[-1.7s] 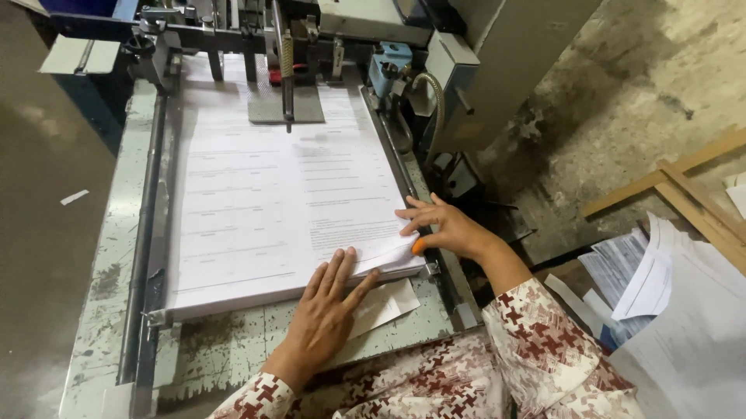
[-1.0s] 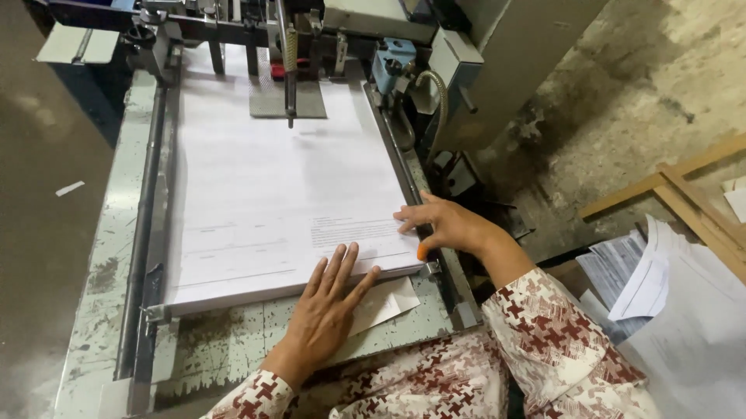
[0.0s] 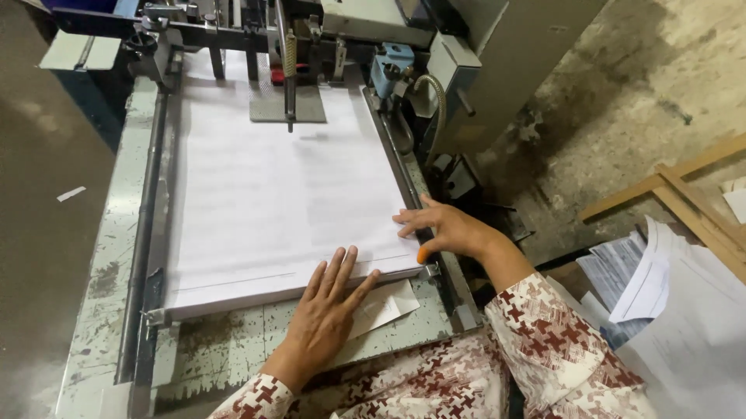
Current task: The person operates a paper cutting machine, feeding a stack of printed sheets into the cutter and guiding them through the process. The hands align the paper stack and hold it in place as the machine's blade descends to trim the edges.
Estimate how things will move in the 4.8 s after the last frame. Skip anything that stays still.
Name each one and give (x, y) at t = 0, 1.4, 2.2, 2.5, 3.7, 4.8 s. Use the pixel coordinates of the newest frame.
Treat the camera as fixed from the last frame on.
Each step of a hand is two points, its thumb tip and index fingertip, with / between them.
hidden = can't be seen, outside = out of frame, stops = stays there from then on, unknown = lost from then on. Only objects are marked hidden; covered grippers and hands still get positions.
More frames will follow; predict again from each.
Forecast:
right hand: (418, 262)/(400, 238) (412, 252)/(404, 240) (406, 241)/(406, 242) (412, 256)/(401, 241) (410, 245)/(408, 242) (413, 247)/(403, 236)

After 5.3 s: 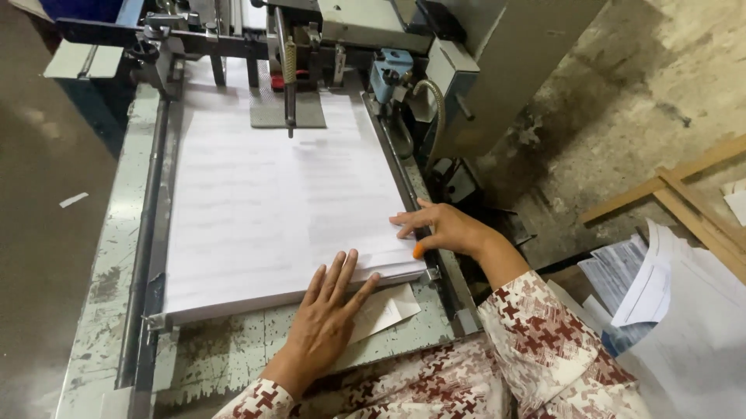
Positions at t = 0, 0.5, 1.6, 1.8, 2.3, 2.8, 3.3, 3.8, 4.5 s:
right hand: (414, 257)/(399, 240) (415, 257)/(401, 239) (417, 266)/(400, 241) (407, 245)/(405, 242) (407, 243)/(405, 244) (409, 244)/(405, 243) (409, 247)/(407, 243) (412, 249)/(405, 242) (417, 264)/(401, 245)

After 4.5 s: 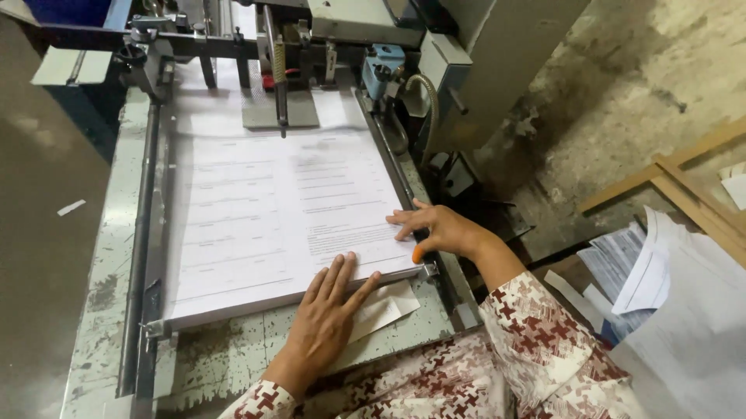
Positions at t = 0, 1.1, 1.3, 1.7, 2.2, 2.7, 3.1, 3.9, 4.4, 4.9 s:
right hand: (414, 261)/(398, 242) (418, 266)/(397, 237) (418, 266)/(396, 237) (415, 251)/(401, 235) (414, 243)/(408, 235) (414, 242)/(406, 235) (408, 240)/(406, 236) (416, 258)/(398, 236) (418, 254)/(394, 226) (408, 241)/(404, 240)

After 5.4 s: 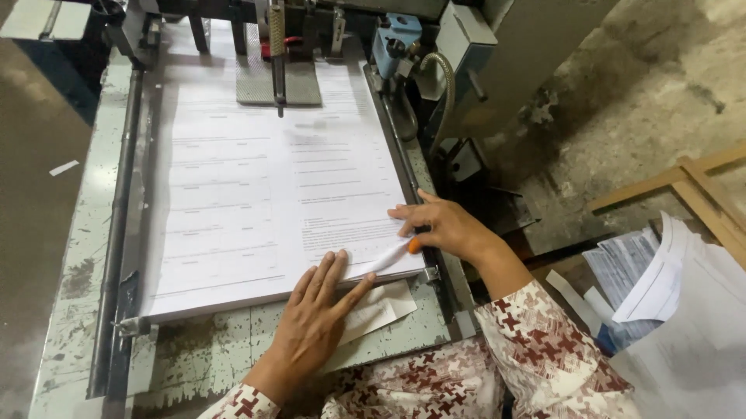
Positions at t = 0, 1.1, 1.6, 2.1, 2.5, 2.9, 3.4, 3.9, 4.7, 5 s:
right hand: (406, 249)/(402, 239) (404, 242)/(402, 238) (405, 250)/(400, 239) (409, 256)/(399, 238) (413, 262)/(397, 241) (416, 266)/(396, 236) (417, 265)/(399, 237) (416, 264)/(399, 236) (407, 245)/(402, 240) (414, 267)/(396, 239)

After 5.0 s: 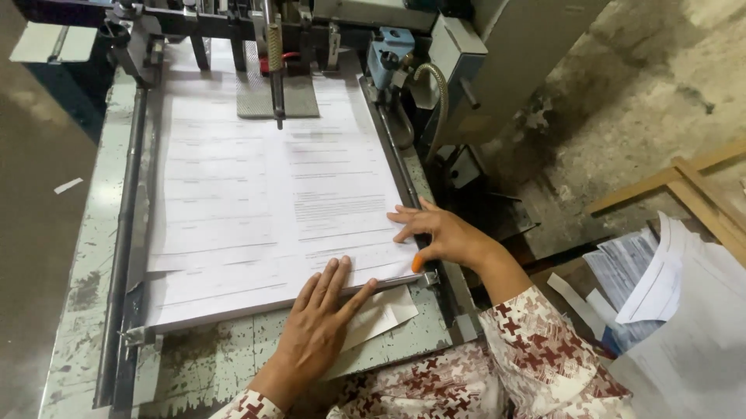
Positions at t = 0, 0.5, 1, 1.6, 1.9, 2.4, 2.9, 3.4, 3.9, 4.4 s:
right hand: (413, 273)/(395, 246) (411, 270)/(398, 247) (413, 271)/(397, 243) (413, 271)/(396, 244) (412, 259)/(401, 246) (411, 253)/(402, 245) stops

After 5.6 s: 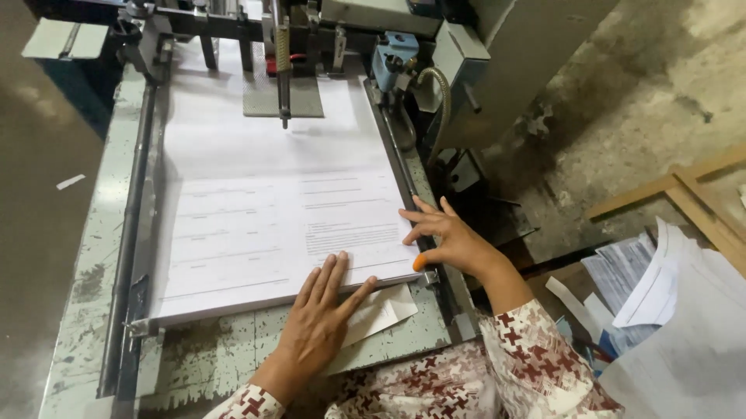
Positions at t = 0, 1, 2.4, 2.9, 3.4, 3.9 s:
right hand: (413, 269)/(407, 251) (408, 253)/(408, 254) stops

